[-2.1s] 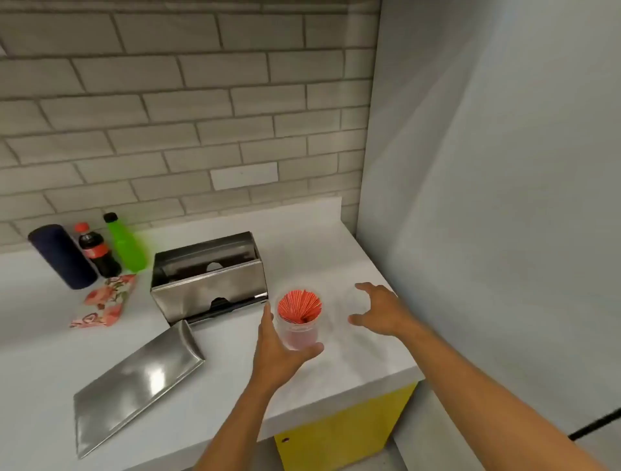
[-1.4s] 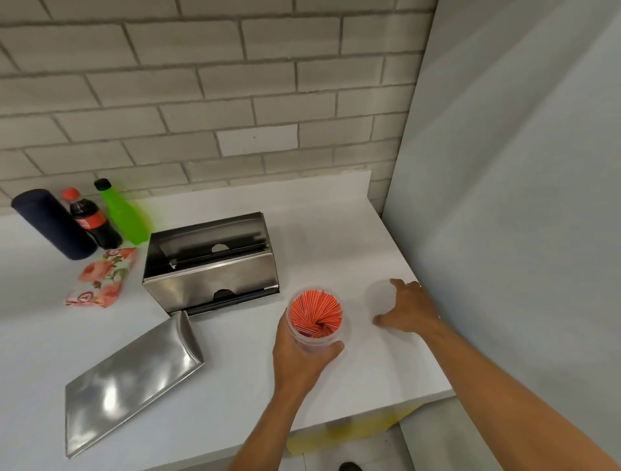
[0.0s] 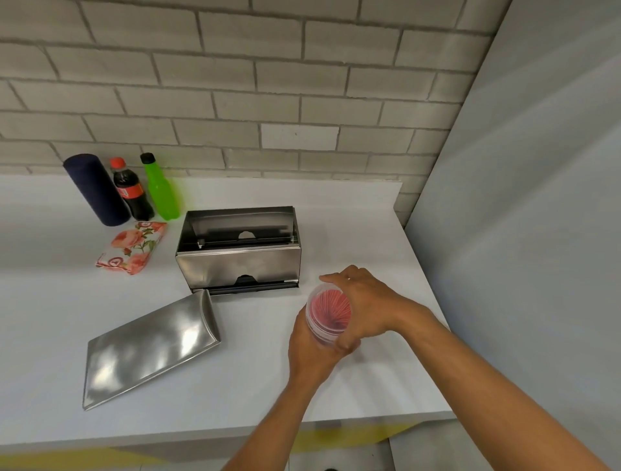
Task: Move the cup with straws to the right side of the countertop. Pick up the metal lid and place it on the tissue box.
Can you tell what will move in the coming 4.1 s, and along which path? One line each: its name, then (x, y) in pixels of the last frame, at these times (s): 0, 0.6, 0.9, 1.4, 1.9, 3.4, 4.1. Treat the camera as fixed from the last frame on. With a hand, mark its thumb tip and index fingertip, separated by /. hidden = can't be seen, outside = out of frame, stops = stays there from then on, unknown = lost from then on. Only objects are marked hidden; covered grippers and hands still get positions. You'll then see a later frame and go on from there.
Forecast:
curved metal lid: (150, 347) (150, 347) (150, 347) (150, 347) (150, 347) (150, 347) (161, 340)
left hand: (365, 343)/(324, 302) (363, 343)/(324, 302) (361, 343)/(323, 304) (360, 342)/(322, 302) (361, 340)/(321, 302) (200, 376)/(140, 317) (164, 377)/(126, 299)
right hand: (340, 348)/(322, 275) (344, 348)/(314, 285) (330, 342)/(322, 281) (343, 344)/(308, 287) (339, 353)/(318, 278) (218, 363)/(184, 301) (188, 365)/(151, 300)

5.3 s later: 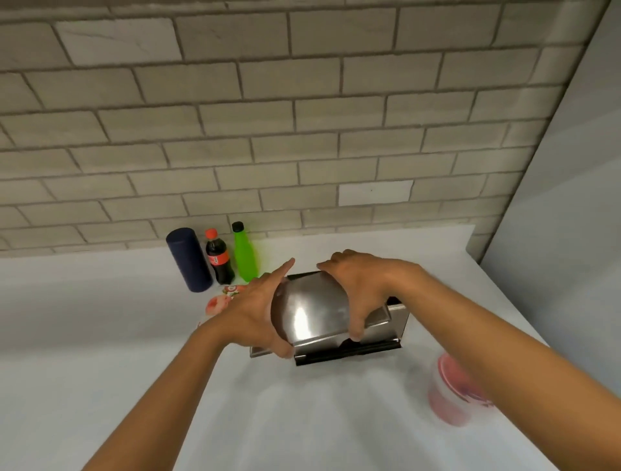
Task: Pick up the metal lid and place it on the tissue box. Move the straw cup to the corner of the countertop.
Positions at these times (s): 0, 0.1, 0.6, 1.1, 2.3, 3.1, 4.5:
clear plastic cup with red straws: (458, 392) (458, 392) (458, 392) (458, 392) (458, 392) (458, 392) (475, 381)
clear round plastic lid: (467, 380) (467, 380) (467, 380) (467, 380) (467, 380) (467, 380) (481, 369)
curved metal lid: (316, 311) (321, 304) (338, 289) (345, 291) stops
left hand: (292, 357)/(294, 260) (296, 349)/(301, 256) (314, 325)/(312, 249) (324, 326)/(318, 252) (329, 328)/(316, 262) (366, 395)/(344, 334) (474, 377)/(468, 371)
right hand: (354, 340)/(323, 273) (358, 333)/(330, 271) (372, 314)/(339, 256) (383, 316)/(345, 259) (381, 320)/(348, 264) (426, 379)/(416, 318) (510, 390)/(493, 374)

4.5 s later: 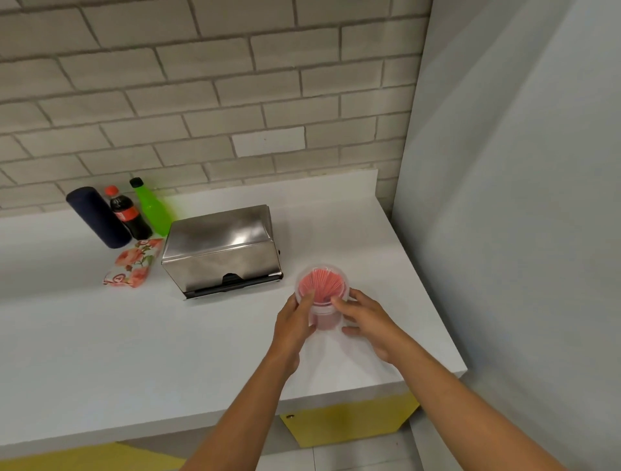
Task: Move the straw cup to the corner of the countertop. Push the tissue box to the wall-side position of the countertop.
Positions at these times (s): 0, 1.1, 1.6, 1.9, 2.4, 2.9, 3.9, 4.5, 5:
clear plastic cup with red straws: (323, 297) (343, 231) (338, 206) (338, 199) stops
clear round plastic lid: (322, 286) (341, 217) (337, 194) (337, 187) stops
curved metal lid: (217, 232) (217, 232) (217, 232) (217, 232) (217, 232) (217, 232) (218, 231) (230, 220) (248, 199)
stainless steel tissue box: (224, 253) (224, 253) (224, 253) (224, 253) (224, 253) (224, 253) (224, 252) (236, 240) (252, 217)
left hand: (310, 291)/(313, 288) (333, 223)/(335, 222) (331, 198)/(335, 198) (330, 188)/(333, 191) (329, 183)/(327, 193) (319, 182)/(298, 181) (214, 276)/(187, 224) (215, 258)/(201, 209) (230, 230)/(221, 187)
right hand: (332, 297)/(334, 289) (350, 225)/(349, 224) (345, 199)/(343, 200) (344, 193)/(342, 194) (342, 190)/(343, 192) (354, 170)/(350, 191) (229, 261)/(254, 213) (248, 246)/(256, 199) (265, 221)/(271, 179)

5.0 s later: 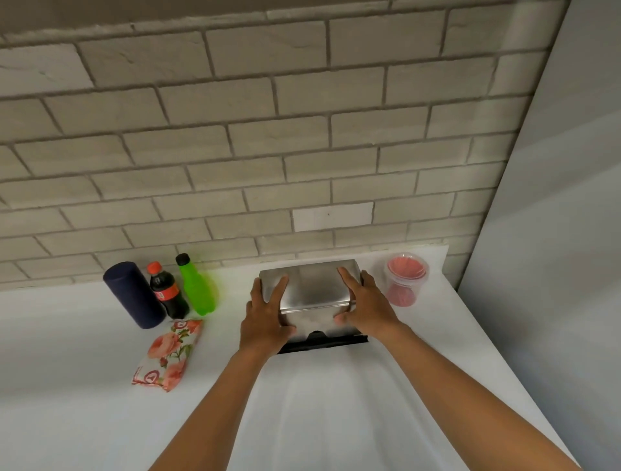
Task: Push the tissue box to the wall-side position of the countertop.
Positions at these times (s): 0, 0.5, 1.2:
curved metal lid: (311, 286) (314, 272) (315, 271)
stainless steel tissue box: (314, 306) (316, 292) (316, 291)
left hand: (292, 326)/(285, 274) (297, 312)/(289, 262) (296, 311)/(288, 262)
right hand: (335, 317)/(341, 265) (335, 303)/(342, 253) (334, 302)/(341, 252)

